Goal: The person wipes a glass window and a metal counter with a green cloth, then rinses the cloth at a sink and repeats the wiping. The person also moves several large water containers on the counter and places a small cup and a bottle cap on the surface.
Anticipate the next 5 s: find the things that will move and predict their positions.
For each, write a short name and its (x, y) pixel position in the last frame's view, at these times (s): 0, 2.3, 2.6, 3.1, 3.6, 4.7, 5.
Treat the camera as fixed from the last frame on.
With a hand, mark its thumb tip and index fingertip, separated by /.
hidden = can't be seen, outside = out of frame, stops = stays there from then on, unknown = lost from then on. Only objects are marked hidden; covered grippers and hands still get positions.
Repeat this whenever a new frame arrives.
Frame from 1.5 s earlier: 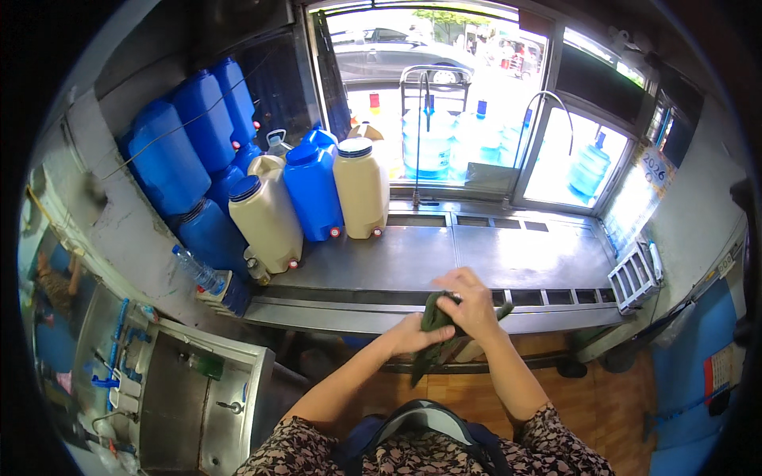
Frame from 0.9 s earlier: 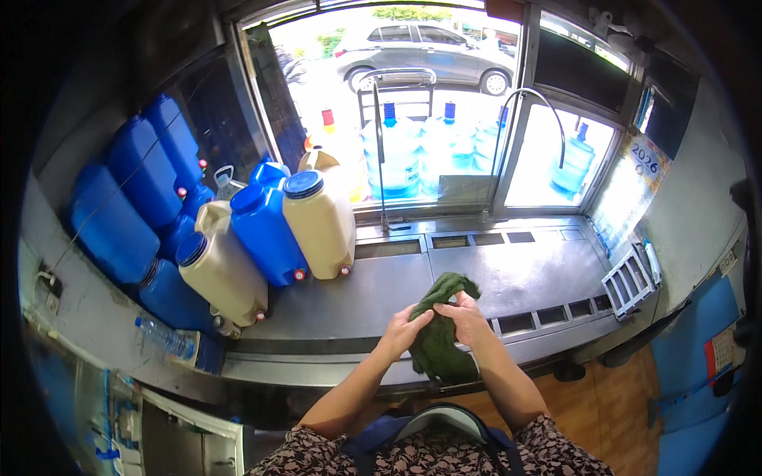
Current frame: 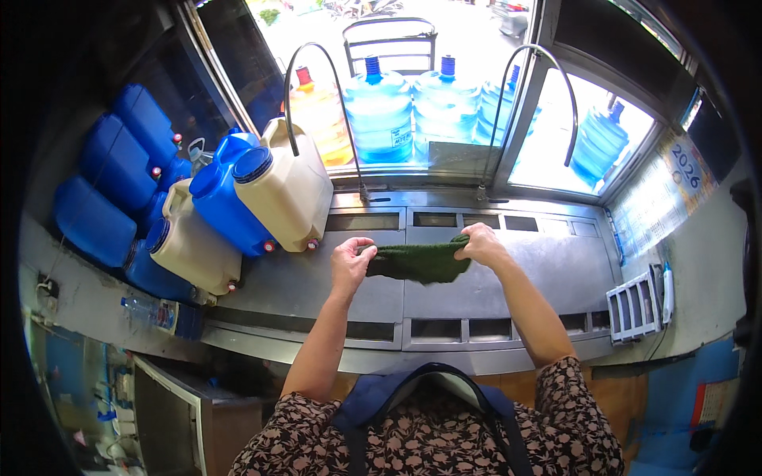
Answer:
dark green cloth: (419, 261) outside outside outside outside outside outside
left hand: (377, 247)/(372, 243) (287, 222)/(246, 217) (287, 221)/(247, 213) (288, 222)/(246, 212) (288, 220)/(246, 211) (289, 225)/(253, 215) (290, 217)/(247, 214)
right hand: (457, 259)/(461, 238) outside outside outside outside outside outside

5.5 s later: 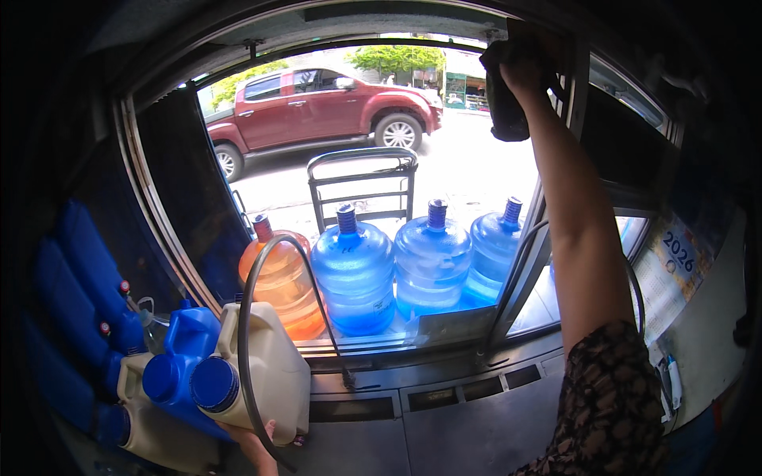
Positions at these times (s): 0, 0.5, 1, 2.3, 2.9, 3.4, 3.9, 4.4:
dark green cloth: (512, 86) (513, 70) (467, 273) (476, 188) (478, 123) (423, 301) (432, 78) (403, 324)
left hand: (268, 423)/(235, 418) (266, 423)/(227, 417) (270, 426)/(218, 419) (271, 427)/(220, 420) (270, 424)/(235, 416) (269, 426)/(217, 417) stops
right hand: (505, 52)/(514, 41) (500, 46)/(516, 29) (473, 235)/(490, 232) (456, 177)/(479, 168) (444, 104)/(473, 91) (413, 309)/(408, 300) (379, 55)/(381, 32) (397, 333)/(390, 331)

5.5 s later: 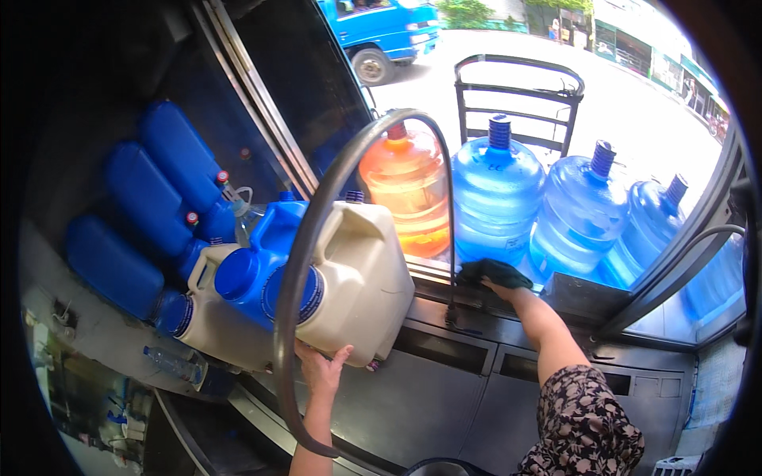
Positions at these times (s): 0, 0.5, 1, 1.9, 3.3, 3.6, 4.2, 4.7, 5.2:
dark green cloth: (491, 275) outside outside (549, 69) (610, 273) (677, 177) (524, 268) (496, 263) (467, 259)
right hand: (475, 276)/(469, 265) outside outside (542, 93)/(534, 66) (613, 242)/(627, 262) (660, 145)/(684, 154) (527, 280)/(515, 275) outside (472, 279)/(468, 266)

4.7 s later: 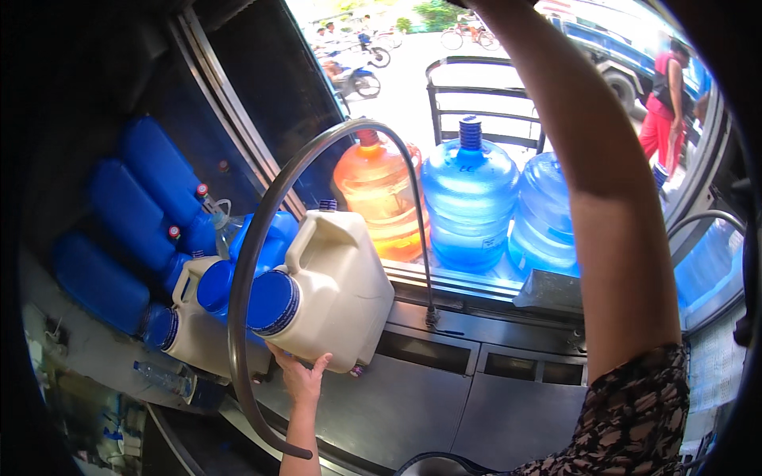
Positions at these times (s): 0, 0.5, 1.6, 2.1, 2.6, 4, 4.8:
dark green cloth: (474, 263) (445, 260) (394, 369) (368, 300) (371, 289) (296, 7) (288, 125)
beige water jug with blue lid: (327, 292) (327, 292) (331, 288) (338, 297) (346, 292) (273, 380) (259, 366)
left hand: (330, 356)/(267, 338) (331, 357)/(266, 337) (339, 354)/(282, 333) (289, 301)/(277, 269) (322, 307)/(310, 258) (256, 452)/(242, 393) (242, 449)/(231, 391)
right hand: outside (451, 280)/(446, 267) (408, 364)/(401, 344) (361, 284)/(349, 256) (355, 284)/(348, 254) outside (276, 142)/(270, 132)

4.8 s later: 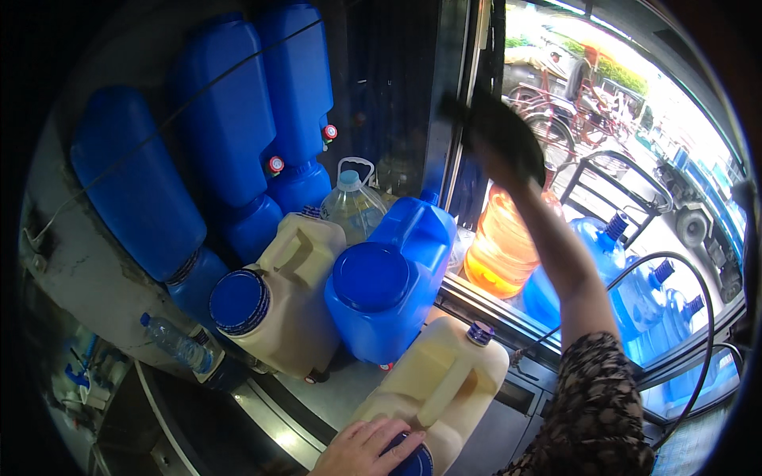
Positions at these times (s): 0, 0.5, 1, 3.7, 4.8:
dark green cloth: (500, 133) (475, 273) (657, 60) hidden (663, 125)
beige water jug with blue lid: (435, 399) (430, 383) (442, 403) (428, 377) (427, 378)
left hand: outside/(421, 437) outside/(422, 428) outside/(428, 443) outside/(396, 417) outside/(396, 417)
right hand: (476, 140)/(473, 126) (471, 276)/(471, 275) (635, 45)/(648, 35) unknown

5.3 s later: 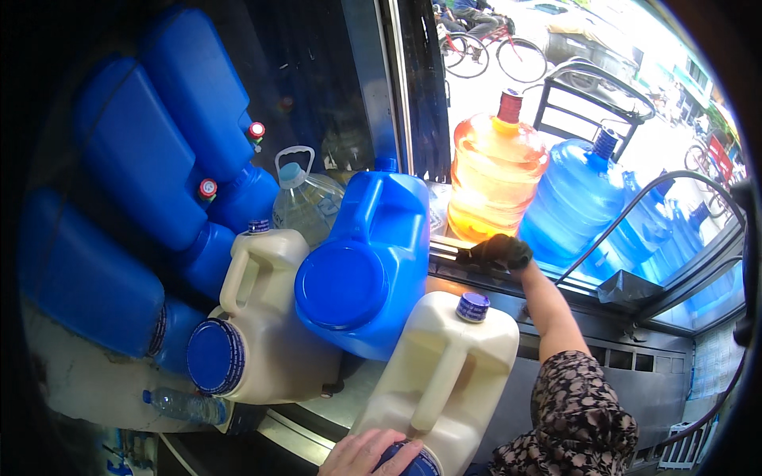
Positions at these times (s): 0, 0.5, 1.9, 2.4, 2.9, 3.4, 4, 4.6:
dark green cloth: (497, 253) hidden (520, 398) (496, 448) outside outside (522, 442) (561, 404)
beige water jug with blue lid: (443, 383) (438, 386) (468, 435) (448, 400) (454, 360) (473, 304) (502, 327) (508, 329)
left hand: outside/(418, 446) outside/(422, 446) outside/(457, 457) outside/(466, 462) (461, 467)/(490, 419) (492, 357)/(508, 295) (488, 329)/(504, 266) (493, 319)/(508, 267)

